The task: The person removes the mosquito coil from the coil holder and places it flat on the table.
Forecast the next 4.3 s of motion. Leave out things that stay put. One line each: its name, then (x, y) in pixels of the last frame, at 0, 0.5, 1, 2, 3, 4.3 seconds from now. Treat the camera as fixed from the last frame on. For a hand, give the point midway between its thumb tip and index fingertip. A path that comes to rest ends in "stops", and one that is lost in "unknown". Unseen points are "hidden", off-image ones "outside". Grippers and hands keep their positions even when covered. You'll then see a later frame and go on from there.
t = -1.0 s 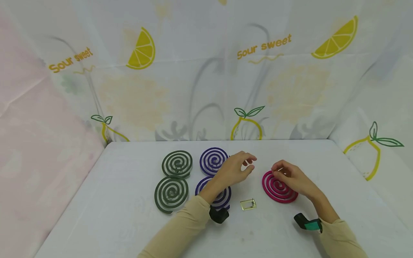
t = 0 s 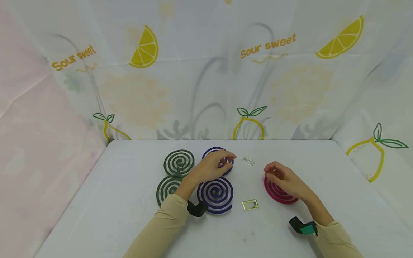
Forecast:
left hand: (230, 162) (218, 164) (210, 166) (201, 172) (202, 177) (203, 179)
right hand: (263, 175) (258, 175) (253, 178) (238, 183) (231, 184) (227, 186)

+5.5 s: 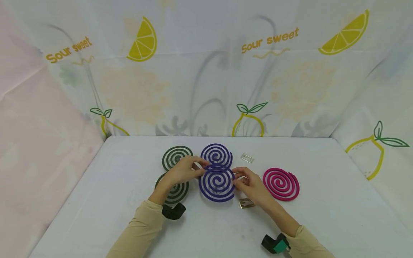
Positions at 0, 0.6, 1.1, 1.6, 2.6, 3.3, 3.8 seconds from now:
purple mosquito coil: (217, 183) (225, 177) (226, 177) (229, 176) (232, 176) stops
left hand: (203, 170) (207, 167) (208, 167) (209, 166) (213, 168) stops
right hand: (229, 177) (235, 170) (237, 169) (239, 168) (242, 168) stops

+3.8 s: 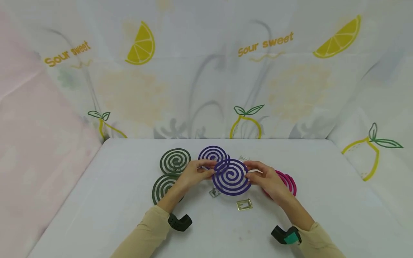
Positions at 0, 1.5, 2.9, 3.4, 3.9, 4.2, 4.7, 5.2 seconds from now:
purple mosquito coil: (232, 177) (240, 175) (249, 174) (252, 175) (256, 175) (259, 175) (263, 176) (267, 178)
left hand: (212, 169) (219, 169) (229, 168) (231, 169) (236, 171) (240, 171) (245, 172) (248, 175)
right hand: (242, 169) (248, 167) (257, 165) (260, 164) (264, 165) (266, 165) (270, 166) (272, 167)

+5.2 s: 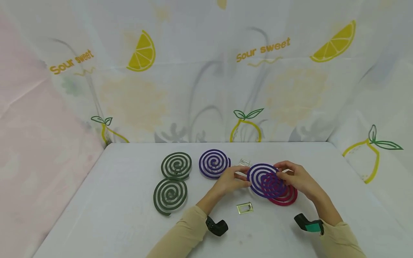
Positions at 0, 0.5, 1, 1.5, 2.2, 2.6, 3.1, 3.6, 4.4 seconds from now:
purple mosquito coil: (267, 181) (270, 183) (273, 183) (274, 184) (275, 185) (277, 186) (278, 187) stops
left hand: (248, 178) (251, 180) (254, 180) (255, 180) (256, 181) (258, 181) (258, 181) (259, 182) (260, 184)
right hand: (272, 170) (276, 171) (280, 172) (281, 173) (281, 175) (282, 176) (283, 178) (286, 179) (288, 181)

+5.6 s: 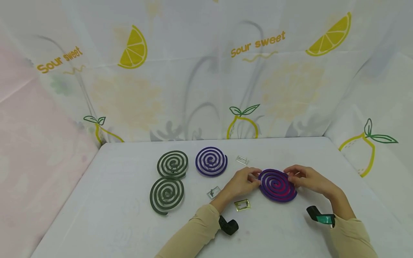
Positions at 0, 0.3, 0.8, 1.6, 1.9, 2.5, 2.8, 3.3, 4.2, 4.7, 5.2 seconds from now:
left hand: (258, 178) (257, 173) (246, 166) (227, 161) (222, 159) (212, 154) (208, 153) (203, 152) (200, 152) stops
right hand: (284, 176) (281, 171) (267, 167) (256, 168) (252, 168) (246, 168) (244, 168) (241, 169) (233, 167) (230, 166) (227, 164)

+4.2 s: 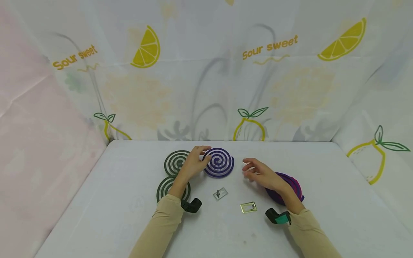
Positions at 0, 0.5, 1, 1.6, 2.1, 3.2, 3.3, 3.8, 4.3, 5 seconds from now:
purple mosquito coil: (218, 163) (218, 163) (218, 163) (218, 162) (219, 161) (224, 157) (224, 157) (225, 157) (227, 157) (230, 159)
right hand: (240, 169) (237, 167) (233, 166) (231, 167) (230, 166) (232, 161) (232, 160) (235, 160) (236, 160) (241, 160)

